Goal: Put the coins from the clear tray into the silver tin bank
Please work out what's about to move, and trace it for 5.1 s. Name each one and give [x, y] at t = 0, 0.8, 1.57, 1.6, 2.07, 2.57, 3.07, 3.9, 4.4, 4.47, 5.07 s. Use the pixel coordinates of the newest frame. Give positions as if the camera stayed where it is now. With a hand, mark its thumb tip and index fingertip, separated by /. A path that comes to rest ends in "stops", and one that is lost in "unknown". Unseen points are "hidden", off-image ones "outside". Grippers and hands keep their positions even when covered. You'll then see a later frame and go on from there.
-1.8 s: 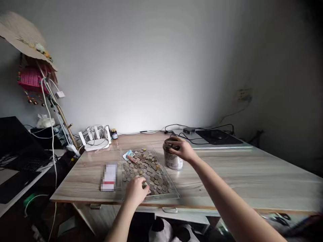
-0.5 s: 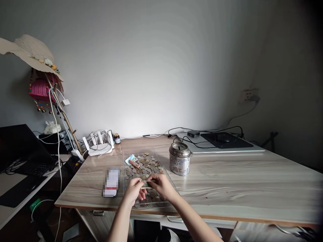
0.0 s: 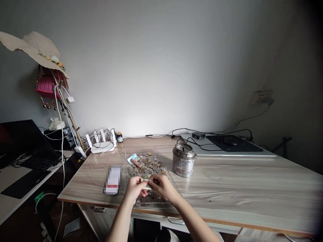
green folded banknote: [146, 184] [150, 181] [149, 175] [152, 173] [166, 154] [178, 140] hidden hidden hidden hidden hidden
right hand: [149, 181]/[149, 185] [154, 182]/[148, 180] [150, 174]/[152, 178] [152, 172]/[153, 175] unknown

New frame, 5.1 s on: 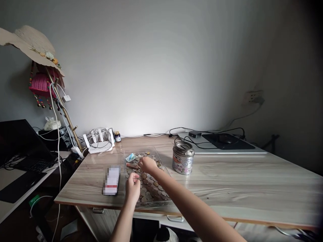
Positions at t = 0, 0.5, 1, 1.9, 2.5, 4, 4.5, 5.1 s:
reddish-brown folded banknote: [133, 166] [145, 182] [147, 178] [164, 155] [186, 144] hidden hidden hidden
left hand: [138, 180]/[139, 177] [138, 176]/[138, 172] [145, 176]/[148, 183] [147, 180]/[147, 183] [146, 181]/[148, 183] [145, 181]/[147, 183] [145, 181]/[148, 183] [145, 184]/[149, 186]
right hand: [142, 164]/[142, 165] [147, 175]/[145, 175] [149, 178]/[147, 178] [163, 155]/[164, 155] [184, 144]/[181, 142] [180, 139]/[175, 137] [187, 145]/[187, 148] [147, 167]/[145, 161]

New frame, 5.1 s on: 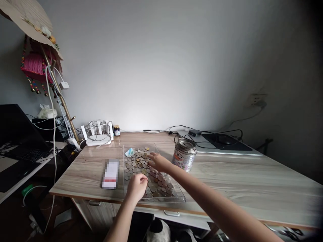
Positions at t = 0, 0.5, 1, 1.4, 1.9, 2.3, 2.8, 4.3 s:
light blue banknote: [130, 153] [131, 150] [149, 182] [152, 183] [154, 181] [153, 179] [178, 144] hidden
left hand: [146, 180]/[150, 181] [143, 177]/[146, 174] [145, 174]/[145, 178] [151, 176]/[150, 180] [152, 177]/[150, 183] [152, 178]/[151, 183] [150, 176]/[150, 181] [148, 177]/[149, 181]
right hand: [148, 163]/[146, 157] [133, 152]/[132, 154] [152, 176]/[150, 175] [155, 179]/[157, 180] [159, 181]/[156, 181] [154, 176]/[155, 176] [173, 146]/[172, 146] [193, 141]/[187, 141]

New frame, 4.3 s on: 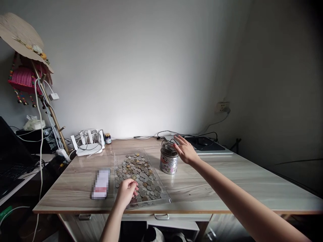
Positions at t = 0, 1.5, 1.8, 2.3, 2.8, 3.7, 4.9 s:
handful of coins: hidden [137, 198] [139, 199] [137, 177] [138, 179] [140, 183] [143, 183]
left hand: [136, 182]/[138, 186] [139, 207]/[140, 199] [138, 205]/[141, 200] [138, 175]/[138, 174] unknown
right hand: [174, 145]/[170, 145] [154, 206]/[152, 201] [149, 203]/[148, 198] [137, 170]/[139, 170] [139, 173]/[139, 177] [168, 145]/[170, 147] [172, 147]/[162, 136]

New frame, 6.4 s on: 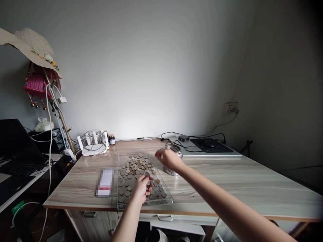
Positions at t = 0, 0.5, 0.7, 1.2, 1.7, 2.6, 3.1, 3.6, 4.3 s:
right hand: [159, 155]/[156, 157] [165, 146]/[164, 146] [176, 146]/[175, 147] [151, 171]/[150, 172] [167, 149]/[166, 148] [147, 172]/[145, 173] [176, 147]/[174, 146] [148, 172]/[147, 175] [168, 147]/[168, 148]

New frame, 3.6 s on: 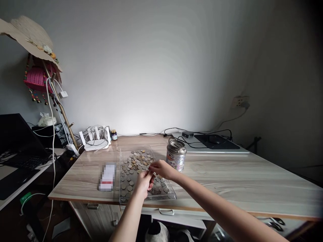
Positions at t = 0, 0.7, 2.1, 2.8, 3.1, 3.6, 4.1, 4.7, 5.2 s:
handful of coins: [150, 181] [151, 180] [151, 179] [147, 181] [148, 179] [143, 158] [141, 152] [141, 152] hidden
left hand: [154, 170]/[154, 176] [154, 174]/[155, 175] [150, 175]/[150, 170] [148, 171]/[150, 170] [148, 176]/[147, 169] [145, 161]/[143, 150] [143, 153]/[143, 146] [140, 151]/[142, 148] [142, 150]/[145, 150]
right hand: [151, 168]/[150, 172] [172, 144]/[172, 144] [177, 143]/[175, 143] [160, 153]/[159, 155] [181, 144]/[179, 144] [148, 155]/[147, 157] [147, 149]/[145, 148] [175, 139]/[173, 138] [142, 155]/[141, 157]

